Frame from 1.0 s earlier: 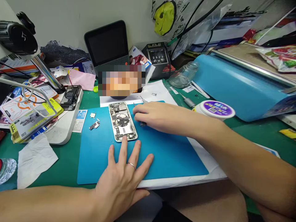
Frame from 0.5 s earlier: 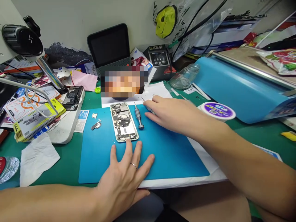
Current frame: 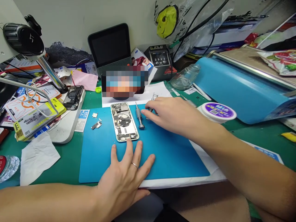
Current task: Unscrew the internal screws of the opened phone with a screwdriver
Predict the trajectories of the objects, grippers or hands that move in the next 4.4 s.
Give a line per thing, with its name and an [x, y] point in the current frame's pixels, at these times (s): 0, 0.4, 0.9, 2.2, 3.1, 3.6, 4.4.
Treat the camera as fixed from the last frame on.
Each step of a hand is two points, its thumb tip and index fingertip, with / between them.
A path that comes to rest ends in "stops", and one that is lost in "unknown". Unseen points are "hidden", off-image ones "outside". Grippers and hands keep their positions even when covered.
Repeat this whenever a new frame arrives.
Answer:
gray precision screwdriver: [152, 111] [149, 111] [146, 110] [142, 108] [140, 108] [147, 97] [125, 131]
right hand: [145, 109]/[151, 113] [153, 111]/[148, 114] [147, 111]/[148, 116] [151, 112]/[149, 115] [150, 111]/[143, 109] [146, 104]/[138, 85] [125, 138]/[129, 125]

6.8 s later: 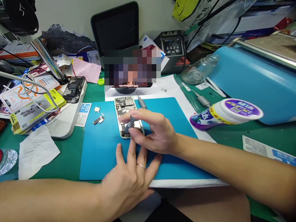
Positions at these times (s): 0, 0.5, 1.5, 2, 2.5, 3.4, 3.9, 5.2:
gray precision screwdriver: [130, 124] [130, 126] [131, 124] [131, 126] [131, 129] [130, 124] [131, 124] [130, 135]
right hand: [131, 130]/[131, 117] [132, 130]/[129, 120] [129, 131]/[131, 118] [132, 130]/[130, 122] [129, 143]/[133, 127] [134, 129]/[130, 116] [131, 133]/[134, 115] [130, 144]/[132, 127]

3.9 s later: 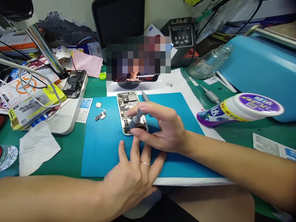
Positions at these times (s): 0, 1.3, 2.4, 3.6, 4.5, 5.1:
gray precision screwdriver: [136, 120] [134, 132] [135, 127] [136, 132] [140, 127] [141, 124]
right hand: [134, 130]/[139, 109] [133, 141]/[137, 123] [131, 137]/[134, 118] [135, 139]/[132, 127] [139, 133]/[142, 119] [138, 131]/[144, 115]

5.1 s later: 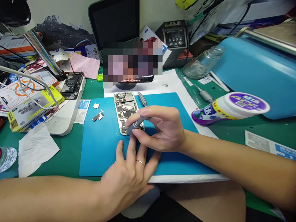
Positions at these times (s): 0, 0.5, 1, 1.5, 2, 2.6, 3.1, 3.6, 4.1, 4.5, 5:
gray precision screwdriver: [136, 124] [137, 130] [135, 126] [138, 116] [151, 109] [153, 100] [153, 96] [153, 97] [152, 102] [155, 102] [157, 94]
left hand: [154, 184]/[160, 149] [153, 183]/[155, 149] [152, 181]/[155, 150] [153, 181]/[156, 147] [150, 175]/[156, 145] [150, 175]/[154, 144] unknown
right hand: [134, 131]/[137, 115] [137, 136]/[137, 130] [134, 133]/[137, 123] [137, 123]/[147, 109] [147, 119]/[169, 99] [150, 108]/[163, 90] [150, 103]/[162, 83] [146, 105]/[155, 83] [145, 109]/[150, 88] [149, 108]/[158, 86] [152, 101]/[151, 87]

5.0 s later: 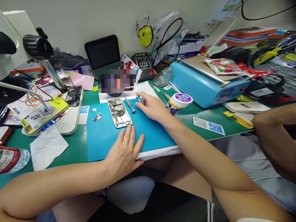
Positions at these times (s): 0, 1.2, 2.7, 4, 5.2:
gray precision screwdriver: [129, 105] [142, 106] [127, 114] [129, 111] [136, 100]
left hand: [143, 161]/[143, 135] [143, 162]/[144, 135] [145, 162]/[144, 134] [155, 170]/[144, 136] unknown
right hand: [136, 104]/[134, 95] [150, 96]/[146, 97] [124, 121]/[129, 112] [126, 117]/[130, 108] [131, 105]/[140, 96]

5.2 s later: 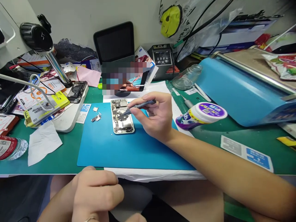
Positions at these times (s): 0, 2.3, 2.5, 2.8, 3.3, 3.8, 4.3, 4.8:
right hand: [132, 111]/[143, 101] [131, 113]/[139, 103] stops

